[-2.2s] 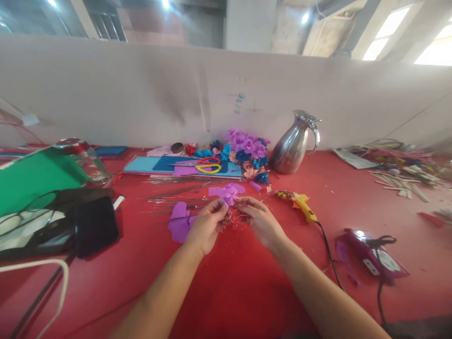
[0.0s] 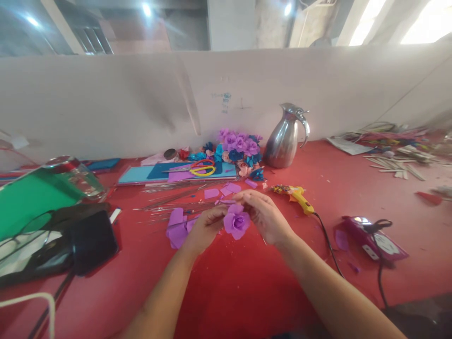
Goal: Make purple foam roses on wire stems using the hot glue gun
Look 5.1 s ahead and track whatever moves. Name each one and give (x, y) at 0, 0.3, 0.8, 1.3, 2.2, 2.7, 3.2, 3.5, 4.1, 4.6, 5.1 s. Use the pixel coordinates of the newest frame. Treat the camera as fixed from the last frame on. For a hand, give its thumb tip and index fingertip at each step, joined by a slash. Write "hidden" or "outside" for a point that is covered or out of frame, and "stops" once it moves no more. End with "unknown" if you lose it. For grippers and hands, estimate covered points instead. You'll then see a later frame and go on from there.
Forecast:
purple foam rose on wire stem: (237, 221) (234, 219) (241, 226) (233, 212) (212, 193) (210, 192) (211, 194) (211, 194) (211, 195) (209, 193) (210, 191)
yellow hot glue gun: (297, 196) (297, 196) (297, 196) (297, 196) (293, 195) (271, 187) (243, 210) (243, 210) (243, 209) (246, 208) (289, 190)
left hand: (235, 220)/(238, 219) (233, 218)/(236, 218) (237, 222)/(236, 229) (230, 213)/(231, 215) (211, 202)/(209, 205) (210, 202)/(207, 205) (211, 200)/(212, 206) (210, 201)/(212, 206) (212, 202)/(212, 207) (210, 202)/(209, 206) (209, 202)/(207, 204)
right hand: (245, 196)/(237, 200) (249, 188)/(234, 194) (241, 200)/(230, 201) (253, 187)/(243, 186) (295, 202)/(301, 204) (262, 208)/(266, 200) (241, 221)/(243, 221) (241, 220)/(240, 217) (242, 220)/(242, 220) (244, 220)/(244, 219) (291, 201)/(292, 198)

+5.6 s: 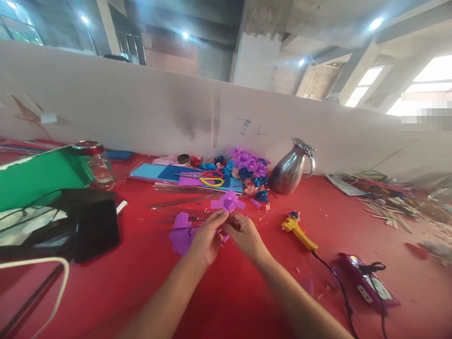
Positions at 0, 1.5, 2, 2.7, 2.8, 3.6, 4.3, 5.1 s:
purple foam rose on wire stem: (230, 202) (235, 206) (236, 206) (239, 226) (240, 229) (243, 232) (234, 204) (237, 205)
left hand: (229, 213)/(226, 214) (233, 219)/(233, 218) (240, 221)/(234, 218) (234, 221)/(239, 224) (237, 223)/(243, 225) (245, 228)/(243, 229) (238, 219)/(234, 216) (240, 221)/(238, 218)
right hand: (223, 224)/(219, 223) (232, 231)/(225, 233) (233, 229)/(228, 234) (250, 215)/(244, 215) (253, 212)/(247, 218) (255, 210)/(246, 214) (240, 214)/(236, 213) (240, 214)/(235, 213)

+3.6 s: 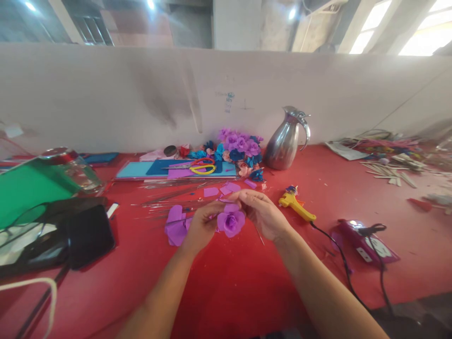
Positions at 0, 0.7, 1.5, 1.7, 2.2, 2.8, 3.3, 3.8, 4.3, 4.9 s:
purple foam rose on wire stem: (231, 220) (220, 193) (223, 193) (223, 193) (222, 192) (223, 195) (221, 211) (227, 196) stops
left hand: (233, 216)/(232, 217) (225, 207)/(222, 205) (228, 209)/(227, 206) (228, 208)/(228, 204) (228, 208)/(228, 205) (229, 209)/(227, 208) (228, 211)/(226, 216) (229, 211)/(229, 202) (226, 205)/(225, 199) (224, 205)/(225, 203)
right hand: (240, 196)/(233, 201) (227, 202)/(224, 201) (226, 203)/(223, 201) (226, 203)/(222, 201) (227, 203)/(222, 205) (225, 205)/(222, 207) (227, 211)/(220, 212) (226, 206)/(224, 206) (225, 206)/(225, 207) (224, 207)/(227, 204)

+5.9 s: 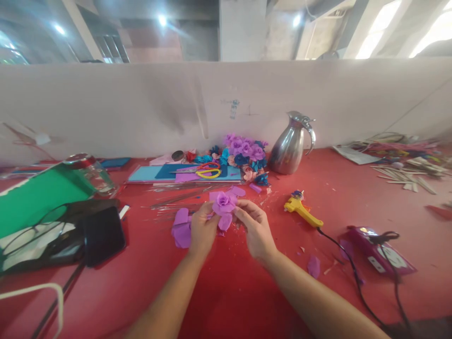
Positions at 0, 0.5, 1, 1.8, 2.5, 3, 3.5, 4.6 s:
purple foam rose on wire stem: (224, 203) (224, 211) (226, 205) (225, 204) (224, 207) (215, 201) (214, 203) (218, 203)
right hand: (234, 208)/(232, 207) (238, 205)/(238, 213) (244, 197)/(241, 205) (231, 210)/(230, 210) (235, 211)/(236, 217) (238, 203)/(238, 216) (251, 195)/(247, 203) (223, 222)/(221, 221)

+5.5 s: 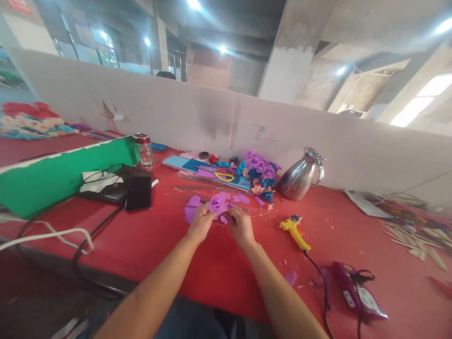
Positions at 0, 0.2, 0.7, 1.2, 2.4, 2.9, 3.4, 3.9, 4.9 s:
purple foam rose on wire stem: (218, 204) (194, 192) (188, 185) (201, 201) (211, 207) (212, 206) (212, 207) (218, 209) (229, 203)
purple foam petal: (224, 219) (224, 219) (224, 219) (224, 219) (227, 216) (227, 216) (226, 216) (238, 203) (241, 223)
left hand: (225, 208)/(223, 210) (208, 198)/(205, 201) (196, 191)/(194, 194) (210, 203)/(210, 210) (219, 212)/(220, 211) (219, 212)/(220, 213) (220, 213)/(221, 213) (225, 216)/(224, 221) (241, 220)/(238, 221)
right hand: (225, 213)/(220, 215) (229, 212)/(224, 213) (232, 214)/(228, 208) (232, 218)/(229, 216) (228, 221)/(226, 223) (231, 220)/(226, 220) (231, 219)/(228, 221) (243, 204)/(240, 203) (301, 240)/(303, 233)

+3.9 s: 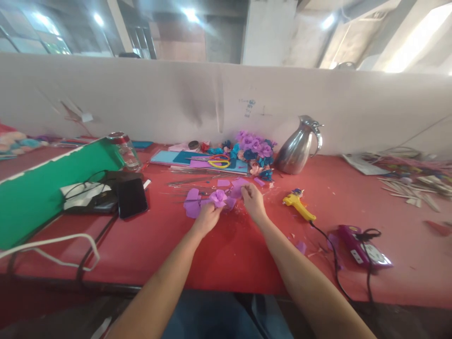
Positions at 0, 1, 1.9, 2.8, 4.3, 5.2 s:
purple foam rose on wire stem: (218, 199) (228, 192) (234, 193) stops
yellow hot glue gun: (297, 204) (296, 201) (273, 219) stops
purple foam petal: (238, 189) (244, 208) (240, 212) stops
left hand: (226, 204)/(226, 209) (243, 206)/(240, 208) (242, 211)/(236, 214) stops
right hand: (243, 189)/(239, 189) (305, 213)/(306, 206) (265, 229)/(270, 235) (262, 228)/(274, 238) stops

